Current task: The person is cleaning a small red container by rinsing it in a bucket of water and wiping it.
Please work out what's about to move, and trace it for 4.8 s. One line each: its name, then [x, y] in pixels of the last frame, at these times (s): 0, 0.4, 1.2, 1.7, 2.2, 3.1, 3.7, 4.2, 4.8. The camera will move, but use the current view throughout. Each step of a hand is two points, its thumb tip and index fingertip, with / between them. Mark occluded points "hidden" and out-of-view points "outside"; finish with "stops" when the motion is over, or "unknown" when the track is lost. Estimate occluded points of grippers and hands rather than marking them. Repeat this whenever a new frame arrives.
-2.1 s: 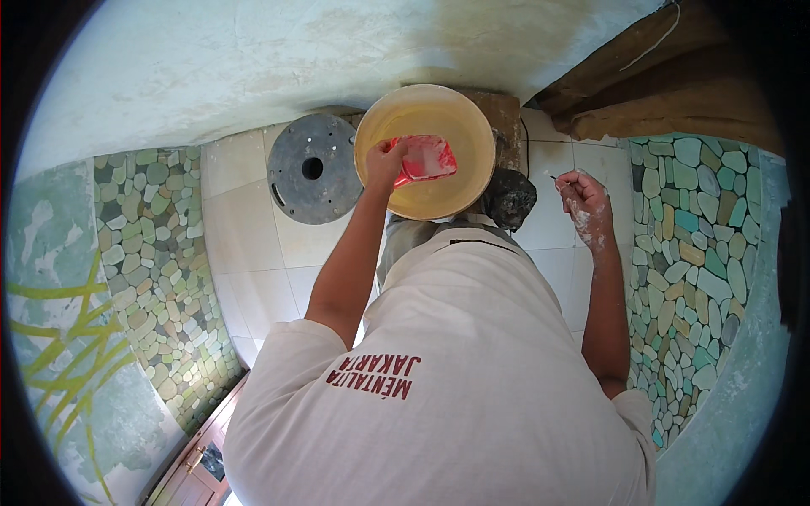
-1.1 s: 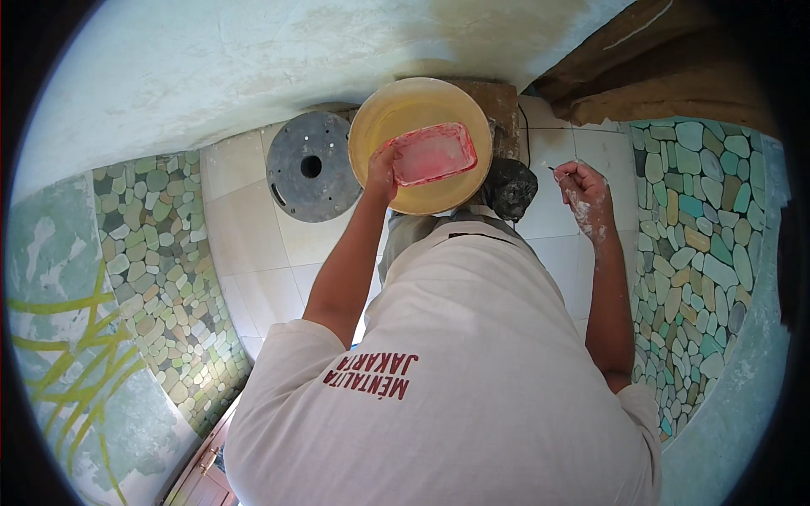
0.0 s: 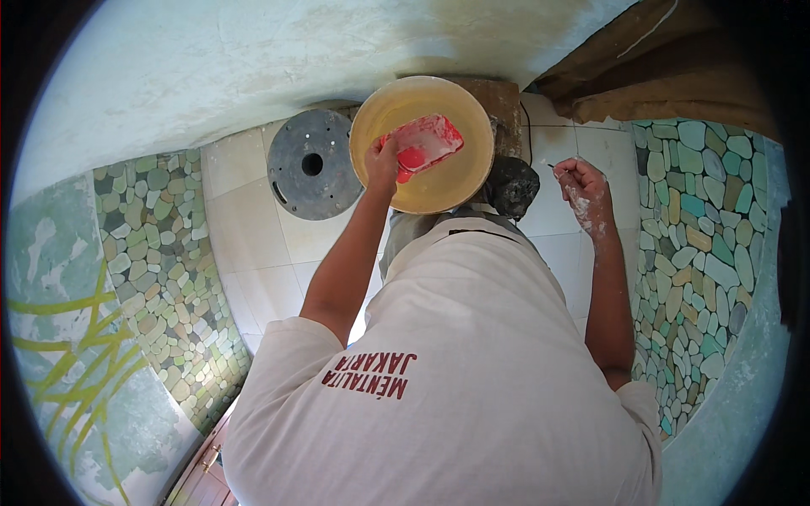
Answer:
small red plastic container: [423, 145] [431, 147] [422, 134] [418, 136] [419, 130] [426, 149] [420, 151] [419, 158] [407, 149]
left hand: [395, 138]/[401, 139] [389, 143]/[401, 142] [387, 140]/[405, 132] [382, 138]/[398, 131] [381, 128]/[396, 122] [396, 131]/[402, 134] [382, 140]/[398, 139] [389, 138]/[397, 139] [390, 133]/[383, 127]

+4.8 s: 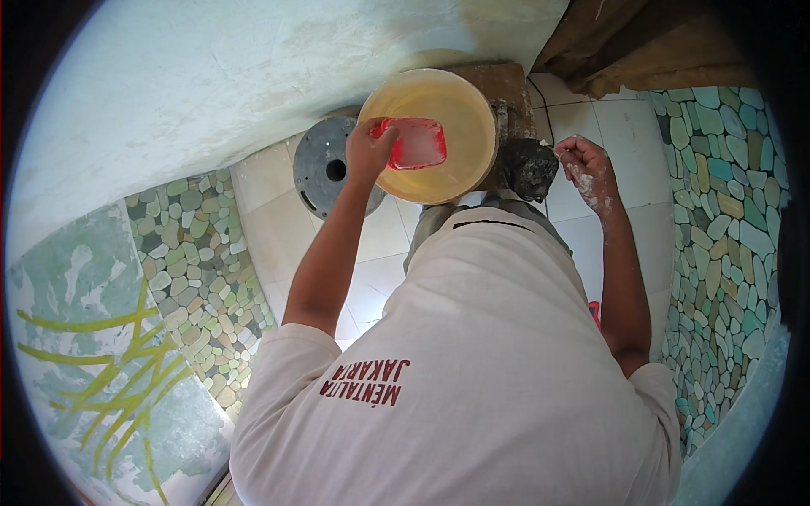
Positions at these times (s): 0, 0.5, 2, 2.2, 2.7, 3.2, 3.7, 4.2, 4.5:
small red plastic container: [411, 143] [409, 123] [416, 140] [414, 143] [415, 147] [416, 149] [428, 149] stops
small thin metal scraper: [552, 148] [558, 151] [450, 124] [440, 131] [440, 131] [438, 127] [456, 127] hidden hidden
left hand: [391, 130]/[386, 125] [411, 150]/[408, 127] [388, 127]/[377, 123] [399, 128]/[385, 127] [405, 132]/[392, 130] [402, 128]/[393, 129] [409, 131]/[399, 132] [419, 138]/[414, 132] [427, 142]/[419, 134]
right hand: [559, 153]/[557, 154] [565, 157]/[563, 158] [458, 135]/[461, 133] [452, 144]/[452, 143] [447, 140]/[446, 141] [446, 142]/[446, 140] [464, 139]/[466, 136] [454, 144]/[450, 143] [455, 143]/[452, 143]

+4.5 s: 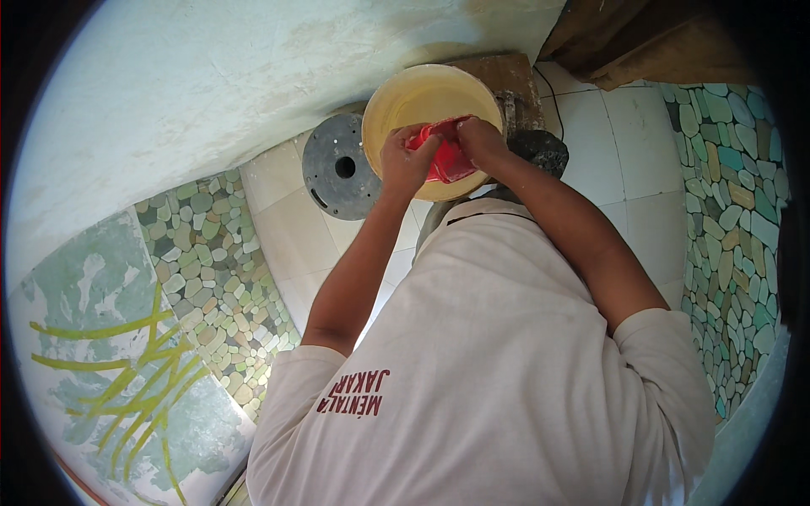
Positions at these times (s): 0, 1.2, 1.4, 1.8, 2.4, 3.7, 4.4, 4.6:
small red plastic container: [443, 149] [446, 150] [439, 148] [437, 146] [433, 152] stops
left hand: [436, 139]/[428, 131] [434, 135]/[424, 130] [427, 133]/[418, 130] [433, 132]/[419, 126] [426, 140]/[414, 136] [415, 128]/[397, 138] [421, 134]/[401, 133] [427, 130]/[405, 128]
right hand: [464, 138]/[461, 139] [475, 142]/[471, 140] [472, 148]/[465, 139] [456, 145]/[453, 144] [445, 143]/[443, 142] [461, 138]/[466, 134] [419, 139]/[414, 134] [420, 138]/[417, 134]

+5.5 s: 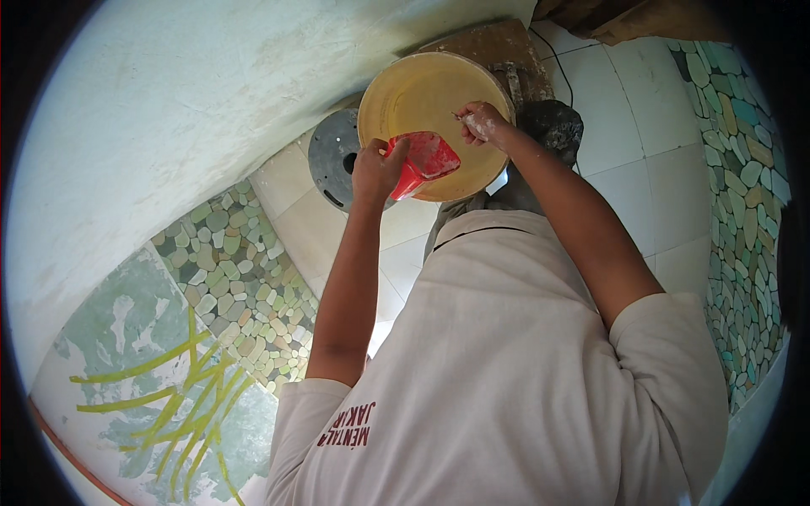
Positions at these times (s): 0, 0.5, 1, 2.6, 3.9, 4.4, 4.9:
small thin metal scraper: [458, 118] [443, 125] hidden hidden hidden [437, 141] [436, 157]
right hand: [457, 117]/[455, 120] [444, 130]/[445, 130] [440, 150]/[437, 148] [432, 170]/[415, 154] [429, 171]/[421, 159] [457, 156]/[452, 152] [460, 166]/[457, 165]

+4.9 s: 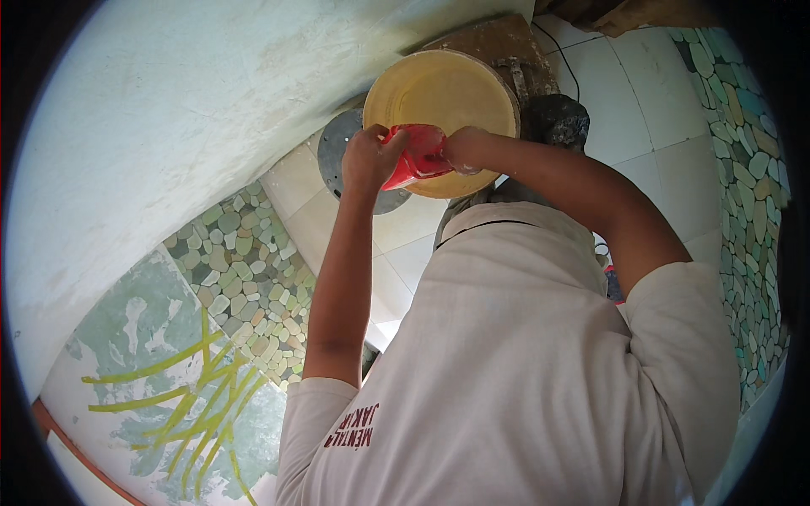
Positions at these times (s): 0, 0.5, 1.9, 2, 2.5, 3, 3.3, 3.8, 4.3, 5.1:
small thin metal scraper: [440, 154] [443, 144] [423, 149] [423, 148] [445, 135] [431, 150] [429, 151] [447, 137] [450, 134] [455, 129]
right hand: [464, 162]/[462, 161] [469, 153]/[469, 152] [441, 156]/[441, 153] [442, 157]/[441, 154] [466, 145]/[465, 141] [451, 162]/[448, 158] [446, 161]/[445, 159] [469, 150]/[473, 146] [430, 162]/[424, 154] [472, 146]/[473, 143]

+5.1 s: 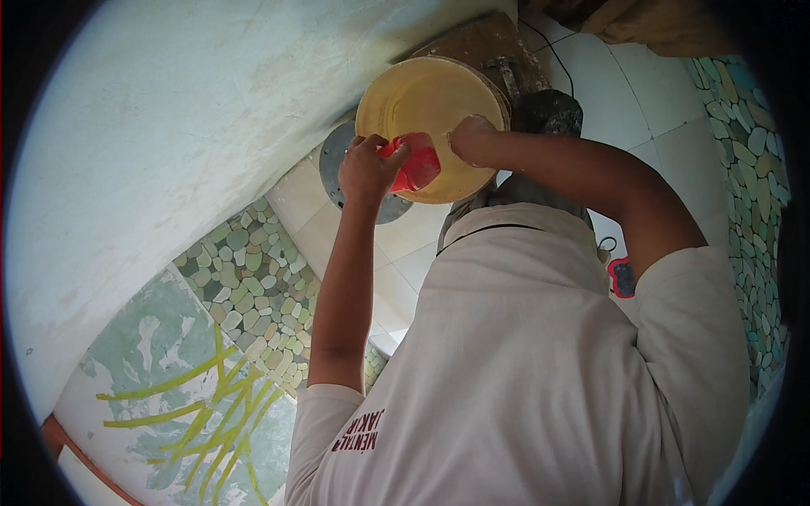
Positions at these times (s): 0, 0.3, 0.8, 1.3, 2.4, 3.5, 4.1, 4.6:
small red plastic container: [410, 163] [416, 160] [446, 159] [427, 159] [427, 154] [448, 145] [451, 147] [443, 132]
small thin metal scraper: [447, 135] [446, 118] [463, 96] [458, 92] [456, 85] [479, 78] stops
left hand: [403, 149]/[385, 146] [414, 147]/[391, 147] [418, 129]/[419, 147] [393, 131]/[401, 133] [392, 129]/[405, 142] [410, 136]/[425, 144] [411, 140]/[433, 148] [405, 133]/[422, 135]
right hand: [465, 151]/[466, 147] [462, 140]/[451, 124] [474, 126]/[461, 97] [469, 121]/[460, 93] [465, 116]/[456, 87] [484, 107]/[475, 79] [489, 111]/[478, 82] [493, 110]/[482, 81]

